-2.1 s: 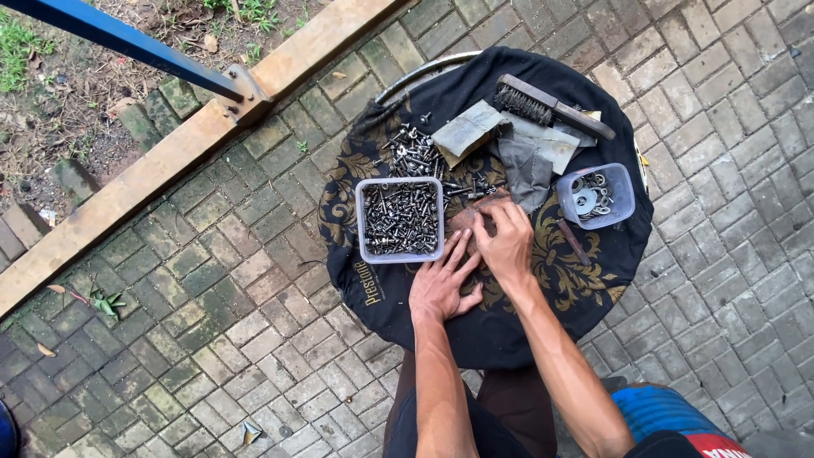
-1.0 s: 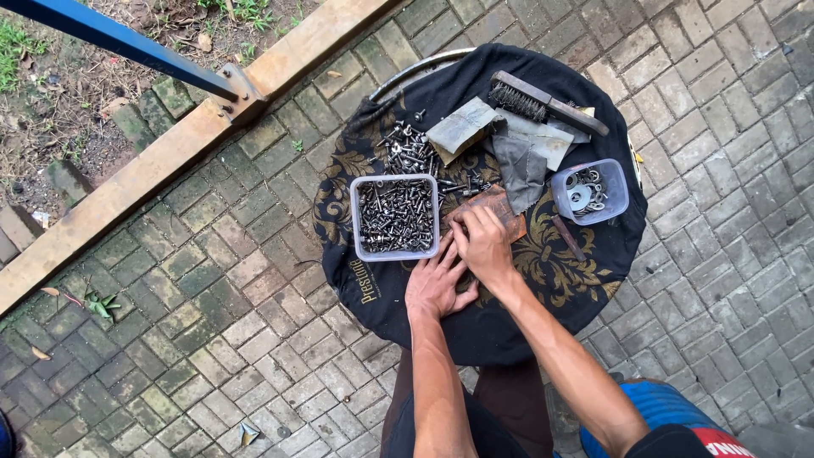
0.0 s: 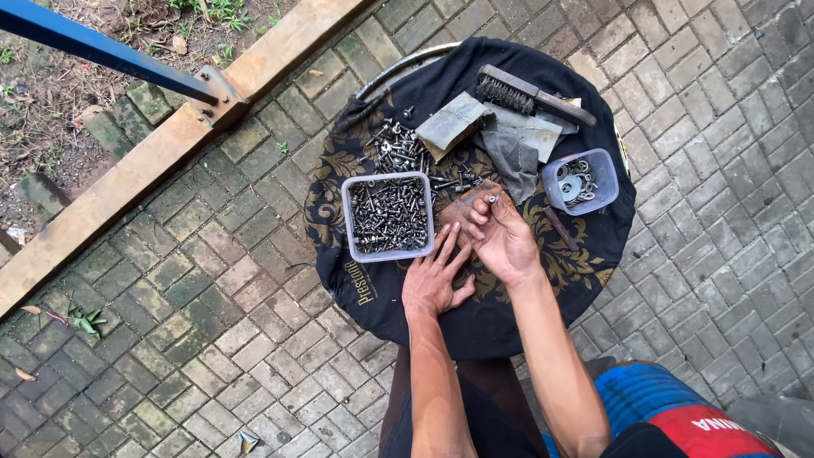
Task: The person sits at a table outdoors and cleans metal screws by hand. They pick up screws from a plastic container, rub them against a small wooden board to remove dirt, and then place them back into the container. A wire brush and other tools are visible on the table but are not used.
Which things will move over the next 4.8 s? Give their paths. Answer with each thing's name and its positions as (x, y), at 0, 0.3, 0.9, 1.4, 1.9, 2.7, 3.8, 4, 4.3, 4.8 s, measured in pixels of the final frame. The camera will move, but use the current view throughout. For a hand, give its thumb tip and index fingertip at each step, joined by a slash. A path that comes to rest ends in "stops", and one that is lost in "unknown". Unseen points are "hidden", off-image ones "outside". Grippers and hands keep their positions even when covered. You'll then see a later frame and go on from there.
small metal screw: (491, 200) (479, 186) hidden hidden (502, 188) hidden hidden (503, 189) stops
right hand: (493, 197)/(488, 199) (483, 189)/(482, 192) (469, 203)/(471, 207) (478, 195)/(482, 199) (499, 185)/(500, 189) (476, 196)/(476, 201) (472, 199)/(474, 203) (498, 186)/(499, 190) (471, 201)/(476, 204) (499, 191)/(499, 195)

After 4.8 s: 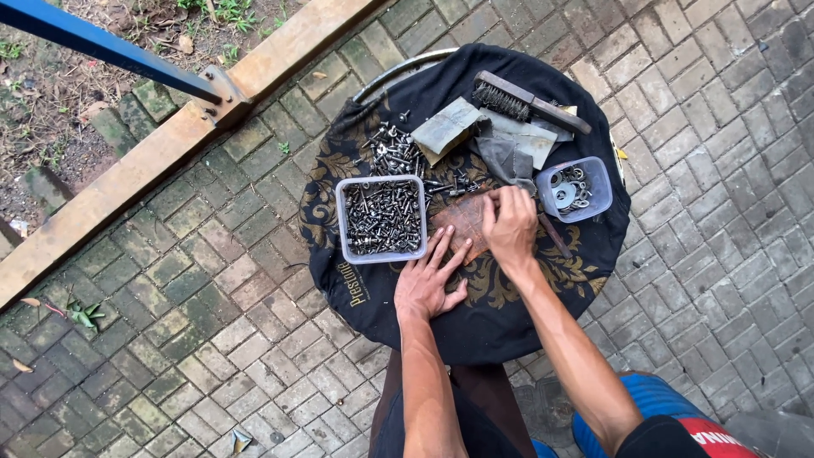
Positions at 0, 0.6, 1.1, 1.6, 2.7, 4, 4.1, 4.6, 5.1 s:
small metal screw: (493, 198) hidden hidden (462, 257) (466, 253) (467, 249) (466, 249) (465, 255) (463, 258)
right hand: (490, 197)/(490, 201) (477, 217)/(481, 221) (493, 226)/(492, 231) (461, 262)/(467, 260) (463, 254)/(472, 257) (466, 253)/(471, 250) (465, 254)/(468, 251) (462, 256)/(470, 260) (472, 244)/(478, 249)

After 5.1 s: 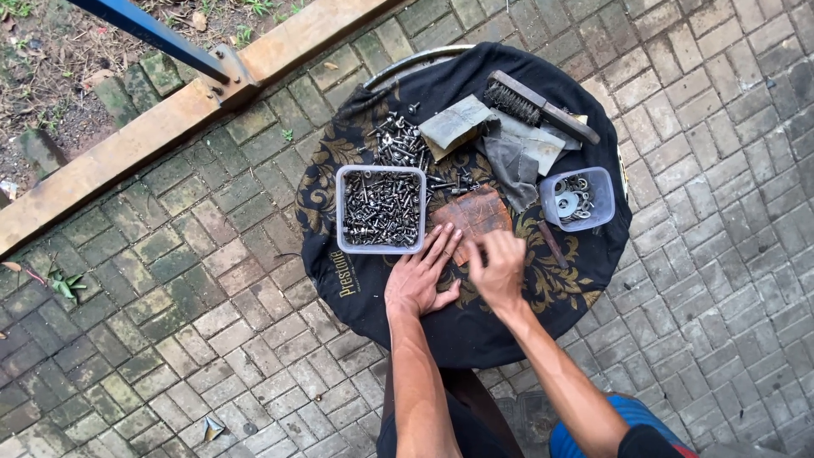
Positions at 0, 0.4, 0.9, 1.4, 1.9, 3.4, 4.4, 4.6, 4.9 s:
small metal screw: (459, 256) (457, 258) (488, 244) (459, 258) (492, 235) hidden hidden (501, 226) hidden
right hand: (469, 242)/(474, 249) (453, 260)/(463, 265) (478, 242)/(484, 249) (454, 259)/(463, 264) (488, 233)/(491, 241) (457, 262)/(466, 268) (460, 249)/(467, 257) (497, 222)/(499, 229) (480, 227)/(484, 235)

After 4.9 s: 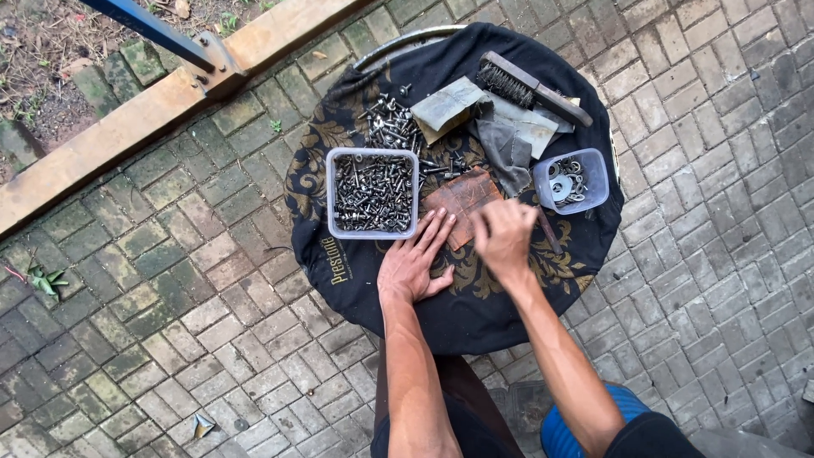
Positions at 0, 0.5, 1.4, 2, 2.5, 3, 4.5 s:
small metal screw: hidden hidden hidden (481, 223) (501, 227) (502, 215) hidden
right hand: (474, 212)/(478, 220) (466, 218)/(472, 227) (457, 231)/(462, 238) (486, 223)/(481, 224) (502, 227)/(494, 227) (497, 213)/(500, 215) (475, 222)/(477, 228)

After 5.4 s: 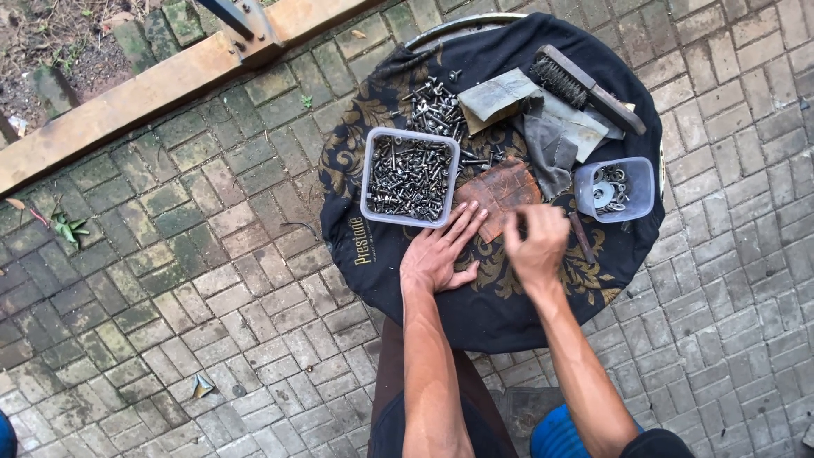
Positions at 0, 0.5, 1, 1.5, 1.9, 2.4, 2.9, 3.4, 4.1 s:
small metal screw: hidden (527, 199) (486, 237) (508, 220) (526, 206) (529, 203) (489, 228) (530, 202) (536, 200)
right hand: (514, 214)/(515, 215) (525, 196)/(523, 202) (480, 240)/(487, 243) (508, 218)/(509, 221) (523, 204)/(521, 208) (526, 201)/(524, 204) (488, 232)/(488, 232) (526, 201)/(527, 204) (532, 198)/(532, 202)

